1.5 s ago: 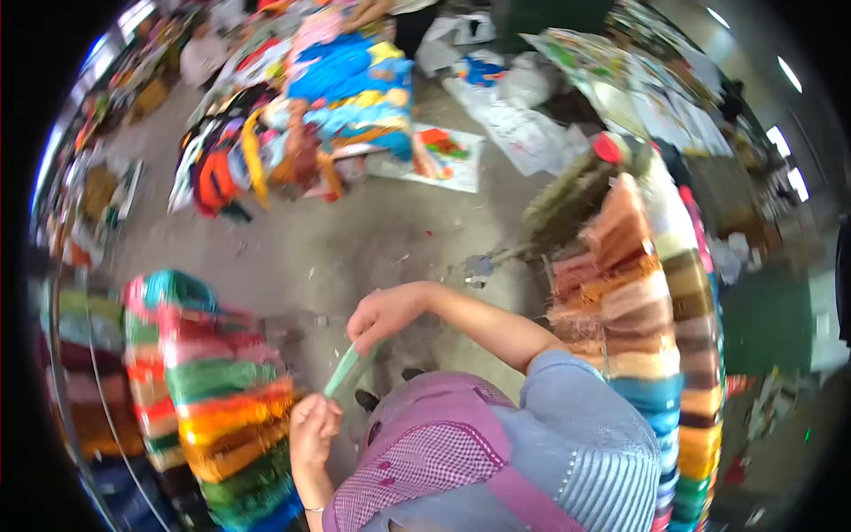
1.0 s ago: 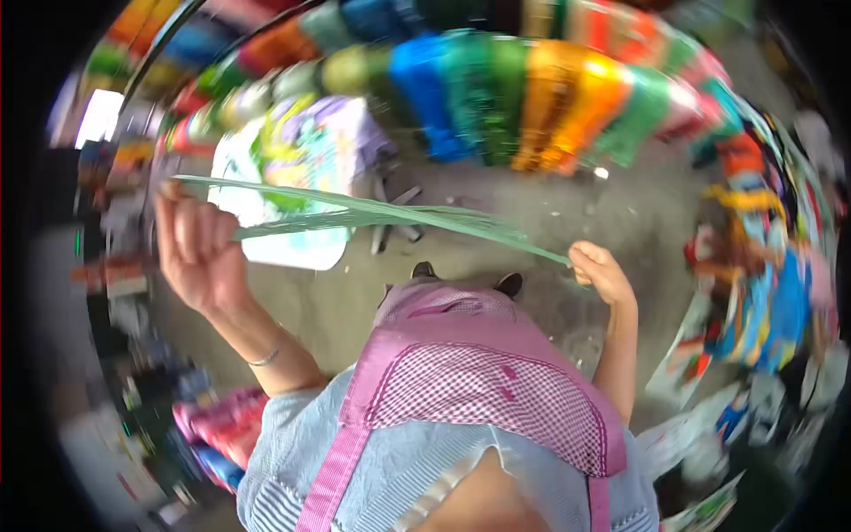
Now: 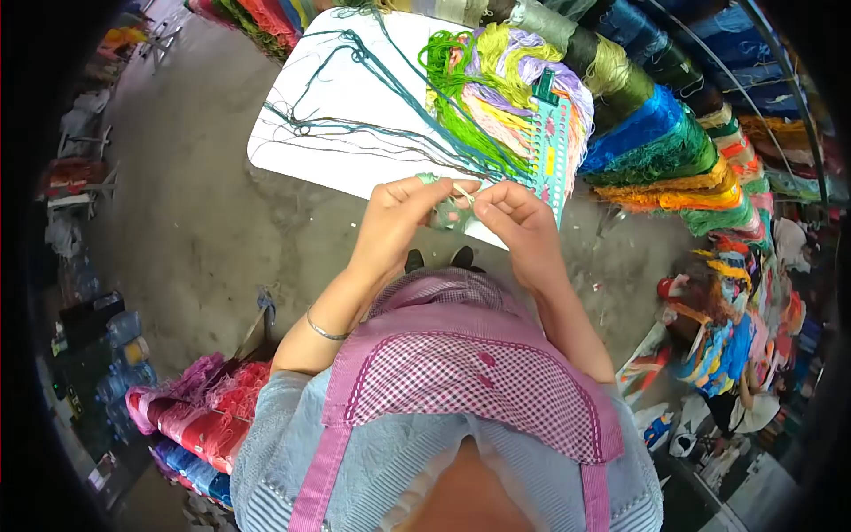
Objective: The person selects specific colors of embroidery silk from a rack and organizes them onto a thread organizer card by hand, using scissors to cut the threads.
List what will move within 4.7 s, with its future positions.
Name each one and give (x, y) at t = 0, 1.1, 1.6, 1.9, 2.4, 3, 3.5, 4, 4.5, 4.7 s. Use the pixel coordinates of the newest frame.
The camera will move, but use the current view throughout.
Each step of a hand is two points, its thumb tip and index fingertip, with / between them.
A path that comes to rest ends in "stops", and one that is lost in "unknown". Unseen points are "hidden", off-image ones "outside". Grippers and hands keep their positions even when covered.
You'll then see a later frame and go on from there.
light green silk thread bundle: (449, 202) (432, 189) (418, 197) (417, 207) (414, 208) (415, 212) (420, 205) (424, 235) (612, 303) (668, 273)
left hand: (447, 184)/(467, 191) (435, 181)/(456, 177) (406, 156)/(450, 164) (415, 187)/(432, 195) (409, 185)/(430, 195) (408, 172)/(442, 189) (412, 199)/(431, 198) (228, 184)/(219, 199) (161, 215)/(164, 220) (240, 189)/(238, 204)
right hand: (480, 208)/(475, 209) (455, 202)/(452, 196) (436, 203)/(428, 199) (435, 216)/(429, 209) (436, 221)/(430, 214) (425, 216)/(421, 204) (429, 219)/(424, 209) (609, 275)/(605, 285) (703, 321)/(697, 325) (664, 266)/(660, 272)

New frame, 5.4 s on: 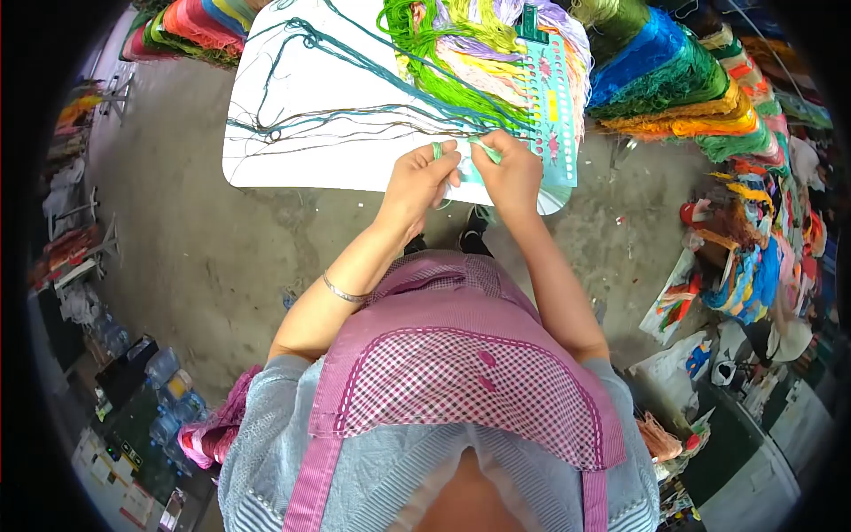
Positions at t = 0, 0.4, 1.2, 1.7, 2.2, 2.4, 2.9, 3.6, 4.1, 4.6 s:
light green silk thread bundle: (487, 152) (483, 151) (471, 153) (469, 152) (317, 198) (354, 203) (411, 210) (437, 235) (452, 217) (456, 216)
light green silk thread strand: (437, 157) (438, 143) (448, 170) (347, 147) (270, 127) stops
left hand: (455, 152)/(455, 165) (461, 144)/(467, 151) (454, 151)/(471, 152) (238, 141)/(236, 155) (298, 204)/(348, 159) (333, 216)/(388, 171) (350, 170)/(367, 167) (419, 222)/(449, 222) (433, 224)/(460, 217) (427, 218)/(455, 207)
right hand: (475, 147)/(484, 146) (474, 159)/(484, 147) (462, 169)/(486, 136) (461, 161)/(484, 136) (376, 197)/(375, 188) (377, 222)/(373, 212) (451, 235)/(433, 238) (458, 249)/(449, 240) (462, 243)/(458, 236) (461, 237)/(452, 222)

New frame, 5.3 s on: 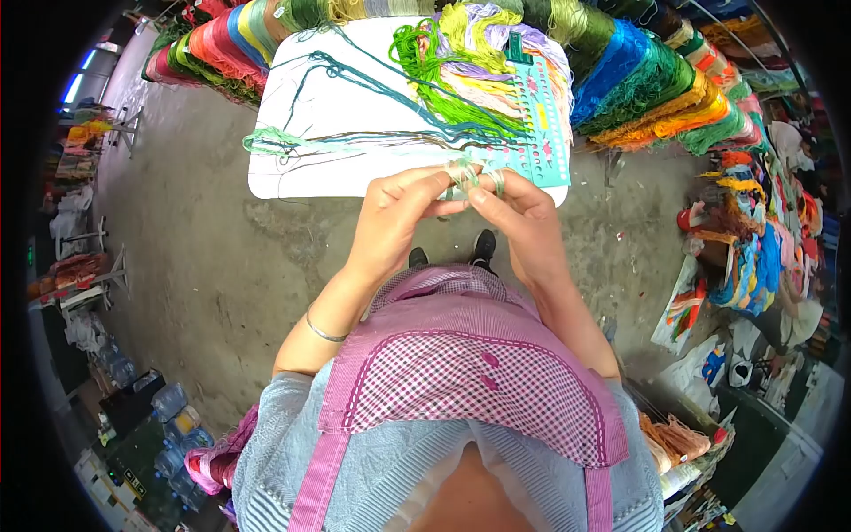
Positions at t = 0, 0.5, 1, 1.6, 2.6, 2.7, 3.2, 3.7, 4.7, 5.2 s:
light green silk thread bundle: (465, 178) (514, 221) (645, 239) (515, 154) (503, 147) (493, 143) (485, 145) (390, 120) (732, 179) hidden
left hand: (442, 176)/(465, 172) (253, 185)/(251, 204) (204, 219)/(210, 213) (484, 159)/(492, 160) (467, 149)/(473, 149) (449, 141)/(461, 140) (454, 145)/(447, 152) (249, 93)/(248, 104) (742, 223)/(727, 223) (745, 151)/(739, 142)
right hand: (475, 197)/(470, 193) (595, 212)/(592, 217) (697, 213)/(693, 216) (501, 158)/(506, 158) (495, 168)/(504, 154) (492, 170)/(502, 155) (488, 174)/(506, 154) (486, 171)/(502, 148) (707, 227)/(702, 218) (775, 247)/(775, 233)

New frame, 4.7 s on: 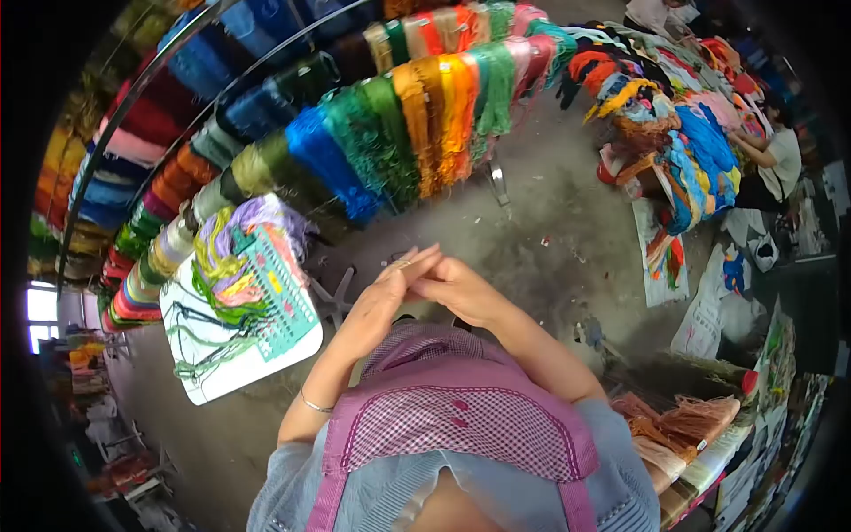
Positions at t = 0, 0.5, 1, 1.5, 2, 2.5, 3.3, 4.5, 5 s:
light green silk thread bundle: hidden hidden (494, 68) (510, 73) (509, 67) (511, 70) (517, 63) (527, 62) (664, 284)
left hand: (397, 271)/(432, 259) (510, 88)/(501, 84) (500, 81)/(492, 86) (501, 70)/(511, 79) (508, 70)/(516, 74) (507, 69)/(516, 72) (498, 71)/(505, 73) (514, 100)/(519, 98) (504, 75)/(500, 78)
right hand: (410, 287)/(399, 281) (632, 160)/(617, 143) (552, 91)/(545, 93) (519, 74)/(512, 81) (521, 77)/(516, 79) (520, 76)/(515, 78) (529, 73)/(522, 76) (542, 73)/(538, 79) (690, 288)/(687, 295)

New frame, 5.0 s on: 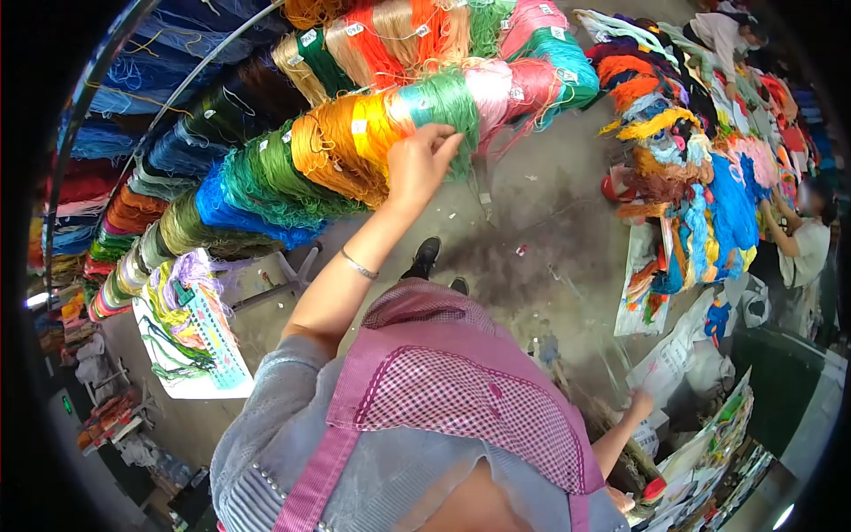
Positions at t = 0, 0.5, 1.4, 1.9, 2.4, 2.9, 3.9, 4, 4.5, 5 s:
light green silk thread bundle: (614, 366) (550, 212) (473, 148) (457, 140) (458, 139) (465, 134) (394, 340) (328, 338) (265, 370) (214, 379)
left hand: (454, 137)/(450, 136) (449, 160)/(445, 169) (450, 142)/(443, 152) (446, 166)/(434, 171) (438, 138)/(449, 145) (442, 150)/(443, 142) (366, 342)/(366, 338) (280, 347)/(282, 340) (204, 385)/(211, 380) (205, 386)/(210, 382)
right hand: (639, 383)/(633, 387) (531, 205)/(521, 191) (481, 150)/(473, 147) (456, 150)/(450, 148) (451, 153)/(449, 153) (475, 144)/(471, 142) (439, 351)/(443, 351) (447, 327)/(451, 328) (249, 354)/(252, 348) (215, 374)/(214, 370)

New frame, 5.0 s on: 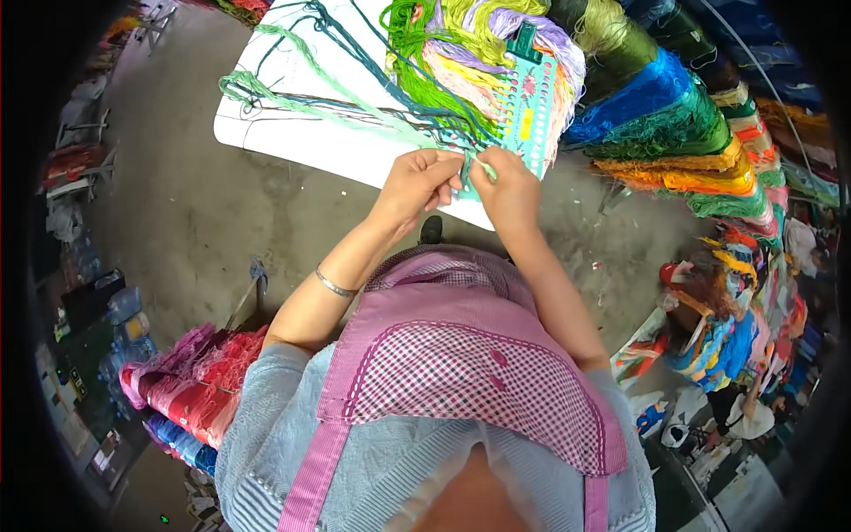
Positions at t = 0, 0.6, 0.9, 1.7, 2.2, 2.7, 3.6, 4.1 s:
light green silk thread bundle: (484, 168) (488, 164) (490, 163) (463, 150) (430, 142) (482, 164) (474, 170) (640, 212)
left hand: (458, 162)/(465, 163) (465, 150)/(469, 157) (472, 156)/(477, 165) (424, 136)/(420, 143) (334, 123)/(335, 111) (415, 134)/(406, 133) (468, 174)/(461, 173) (479, 160)/(468, 172)
right hand: (479, 161)/(487, 156) (475, 171)/(485, 161) (474, 172)/(486, 160) (468, 171)/(498, 141) (468, 169)/(490, 150) (541, 191)/(547, 187) (485, 176)/(497, 169) (730, 268)/(726, 269)

